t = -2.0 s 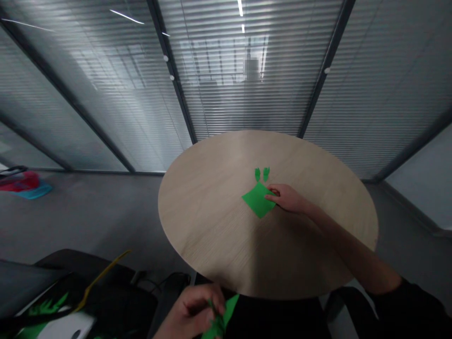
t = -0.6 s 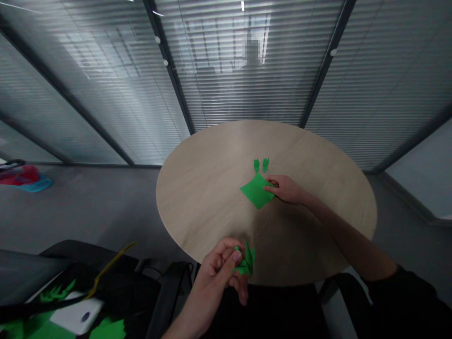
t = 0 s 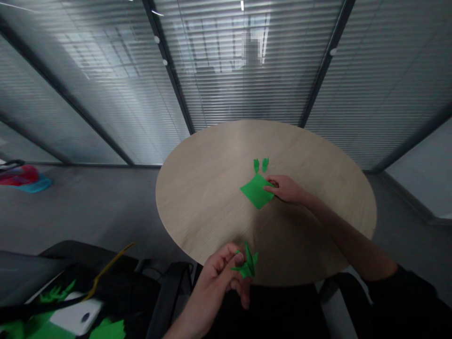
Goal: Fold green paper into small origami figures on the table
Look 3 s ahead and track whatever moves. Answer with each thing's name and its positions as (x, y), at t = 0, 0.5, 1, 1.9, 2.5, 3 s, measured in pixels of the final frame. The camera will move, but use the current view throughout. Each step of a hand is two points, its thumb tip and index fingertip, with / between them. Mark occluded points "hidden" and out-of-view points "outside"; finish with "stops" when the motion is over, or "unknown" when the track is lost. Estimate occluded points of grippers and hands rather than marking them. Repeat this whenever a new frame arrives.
green origami crane: (247, 266) (247, 266) (254, 274) (256, 277) (255, 275) (266, 314)
left hand: (245, 254)/(244, 269) (247, 254)/(245, 266) (250, 262)/(250, 274) (252, 265)/(250, 281) (254, 260)/(248, 279) (267, 299)/(254, 307)

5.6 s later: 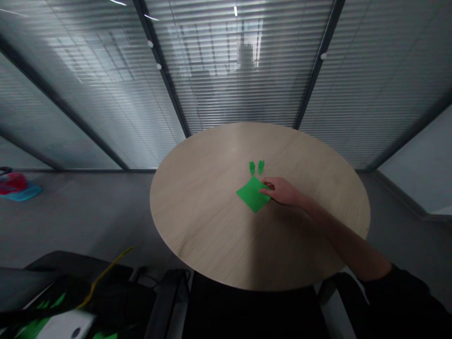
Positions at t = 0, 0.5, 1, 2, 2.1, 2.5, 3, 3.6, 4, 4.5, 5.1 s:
green square paper sheet: (254, 194) (254, 194) (255, 195) (251, 193) (253, 194) (252, 187) (253, 185) (253, 194) (252, 199) stops
right hand: (260, 190)/(263, 192) (261, 190)/(264, 192) (260, 190)/(264, 193) (257, 185)/(254, 183) (257, 185)/(254, 182) (258, 185)/(259, 182) (259, 184)/(256, 183) (264, 193)/(263, 188) (273, 176)/(273, 180) (270, 184)/(274, 192) (269, 183)/(274, 192)

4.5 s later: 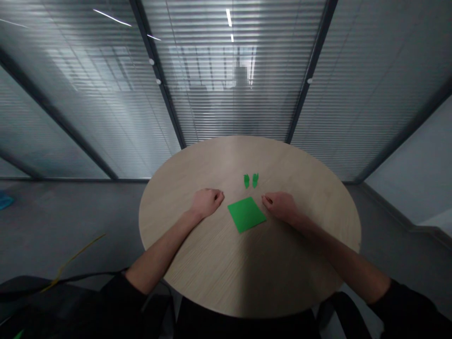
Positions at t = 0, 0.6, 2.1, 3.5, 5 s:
green square paper sheet: (246, 214) (246, 214) (246, 215) (245, 210) (248, 202)
left hand: (223, 194)/(217, 203) (223, 193)/(217, 203) (245, 211)/(241, 201) (241, 200)/(243, 200) (234, 195)/(237, 193)
right hand: (264, 198)/(268, 206) (263, 197)/(268, 206) (252, 208)/(250, 206) (253, 208)/(248, 200) (261, 195)/(257, 193)

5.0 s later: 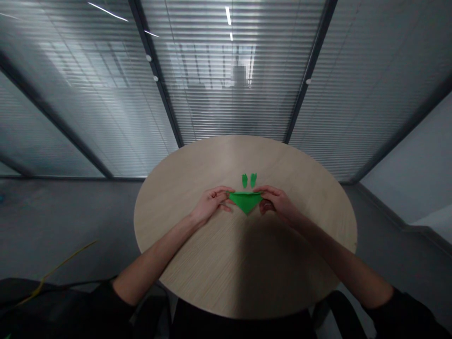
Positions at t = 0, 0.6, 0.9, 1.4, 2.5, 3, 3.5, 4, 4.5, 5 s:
green square paper sheet: (246, 202) (244, 212) (246, 203) (246, 203) (247, 203) (246, 203) (246, 202) (243, 204) stops
left hand: (231, 195)/(234, 193) (242, 204)/(241, 197) (247, 205)/(242, 199) (243, 200)/(238, 205) (243, 201)/(241, 204) (243, 200)/(241, 202) (245, 205)/(244, 200) (244, 199)/(241, 203) (245, 199)/(243, 206) (244, 198)/(244, 202)
right hand: (259, 195)/(254, 193) (246, 205)/(245, 204) (245, 202)/(246, 199) (248, 198)/(248, 198) (249, 199)/(249, 202) (247, 204)/(250, 208) (246, 206)/(251, 204) (247, 202)/(248, 206) stops

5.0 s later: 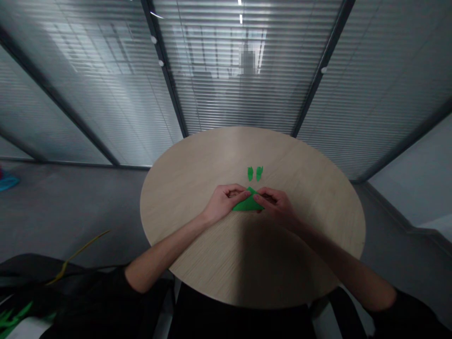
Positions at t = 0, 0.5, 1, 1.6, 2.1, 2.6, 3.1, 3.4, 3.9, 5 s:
green square paper sheet: (249, 202) (249, 202) (249, 201) (249, 201) (249, 199) (245, 195) (251, 208) (252, 210) (253, 211) (255, 212)
left hand: (250, 193)/(250, 197) (250, 193)/(251, 198) (250, 193)/(252, 197) (250, 193)/(252, 198) (248, 191)/(248, 194) (243, 187)/(243, 190) (253, 199)/(253, 203) (254, 200)/(253, 204) (254, 202)/(253, 206) (256, 204)/(253, 209)
right hand: (254, 196)/(253, 202) (254, 196)/(254, 202) (253, 196)/(253, 202) (253, 196)/(253, 202) (251, 201)/(256, 208) (257, 199)/(259, 207) (251, 198)/(253, 203) (251, 197)/(254, 200) (253, 196)/(255, 202) (252, 199)/(262, 209)

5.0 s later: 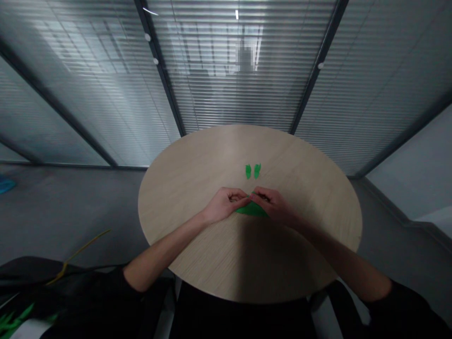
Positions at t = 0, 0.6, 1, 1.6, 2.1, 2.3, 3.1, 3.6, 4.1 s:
green square paper sheet: (252, 209) (256, 201) (255, 201) (255, 202) (252, 208) (253, 208) (252, 205) (251, 205) (249, 202)
left hand: (253, 200)/(250, 206) (247, 205)/(241, 213) (247, 200)/(244, 204) (247, 202)/(239, 213) (252, 198)/(248, 207) (252, 198)/(247, 206) stops
right hand: (249, 196)/(259, 205) (257, 189)/(267, 199) (256, 189)/(264, 199) (255, 189)/(265, 199) (250, 194)/(259, 203) (250, 194)/(259, 203) (251, 195)/(254, 201) (249, 195)/(253, 201) (247, 204)/(248, 205)

